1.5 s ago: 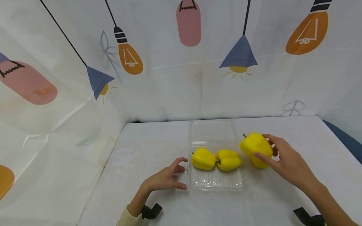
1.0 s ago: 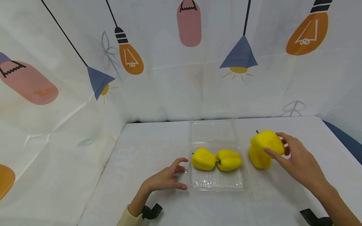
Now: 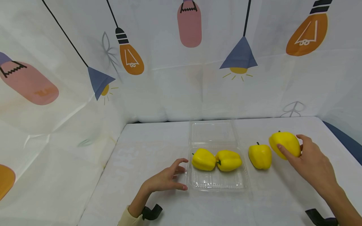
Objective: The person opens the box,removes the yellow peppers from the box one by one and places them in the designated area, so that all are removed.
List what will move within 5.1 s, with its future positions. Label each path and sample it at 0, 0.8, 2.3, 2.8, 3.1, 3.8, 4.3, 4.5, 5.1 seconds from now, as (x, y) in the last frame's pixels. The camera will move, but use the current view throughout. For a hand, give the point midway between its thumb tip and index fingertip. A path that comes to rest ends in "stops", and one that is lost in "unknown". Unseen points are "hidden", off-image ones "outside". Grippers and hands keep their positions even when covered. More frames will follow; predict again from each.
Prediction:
yellow bell pepper: (284, 145) (283, 152) (284, 155) stops
right hand: (294, 145) (292, 152) (291, 151) (275, 150) (265, 151) (249, 155) (241, 157) (238, 158) (233, 161)

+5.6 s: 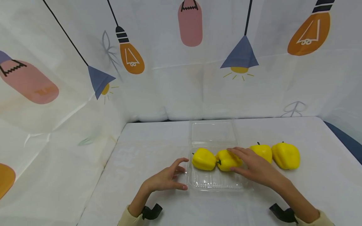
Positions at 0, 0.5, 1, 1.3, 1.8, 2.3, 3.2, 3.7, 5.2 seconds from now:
yellow bell pepper: (229, 161) (229, 161) (229, 161) (229, 161) (231, 162) (235, 160) (248, 156) (254, 156) (272, 167)
right hand: (231, 162) (229, 163) (229, 165) (230, 164) (231, 164) (234, 162) (248, 159) (253, 157) (275, 163)

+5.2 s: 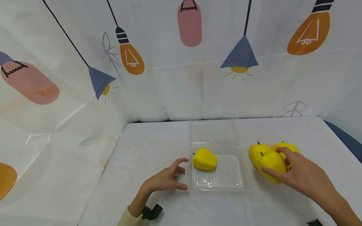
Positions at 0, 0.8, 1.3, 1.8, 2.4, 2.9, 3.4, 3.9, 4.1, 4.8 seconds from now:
yellow bell pepper: (272, 166) (273, 177) (272, 184) (268, 184) (266, 180) stops
right hand: (274, 163) (279, 171) (275, 178) (271, 180) (272, 178) (272, 172) (265, 166) (250, 160) (244, 159) (230, 158)

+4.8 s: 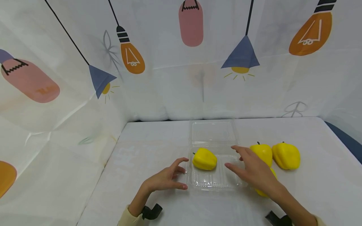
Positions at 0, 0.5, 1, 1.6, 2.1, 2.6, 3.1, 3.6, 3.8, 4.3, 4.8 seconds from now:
yellow bell pepper: (205, 159) (205, 159) (205, 159) (205, 159) (204, 159) (203, 159) (203, 161) (203, 163) (204, 163) (207, 165) (214, 165)
right hand: (231, 158) (221, 160) (215, 162) (210, 162) (208, 162) (206, 162) (205, 163) (204, 165) (205, 165) (208, 167) (213, 167)

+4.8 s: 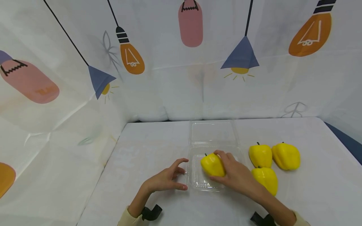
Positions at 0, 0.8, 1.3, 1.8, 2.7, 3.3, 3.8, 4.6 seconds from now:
yellow bell pepper: (213, 166) (225, 163) (232, 160) (240, 159) (254, 158) (262, 158) (273, 160) (290, 166)
right hand: (212, 168) (226, 165) (233, 162) (242, 161) (257, 158) (266, 159) (277, 160) (297, 165)

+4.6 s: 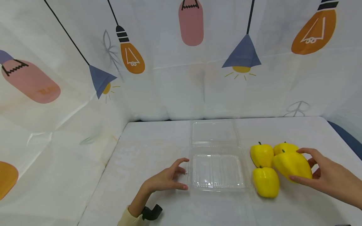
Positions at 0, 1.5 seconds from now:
yellow bell pepper: (292, 167) (291, 182)
right hand: (299, 165) (298, 185)

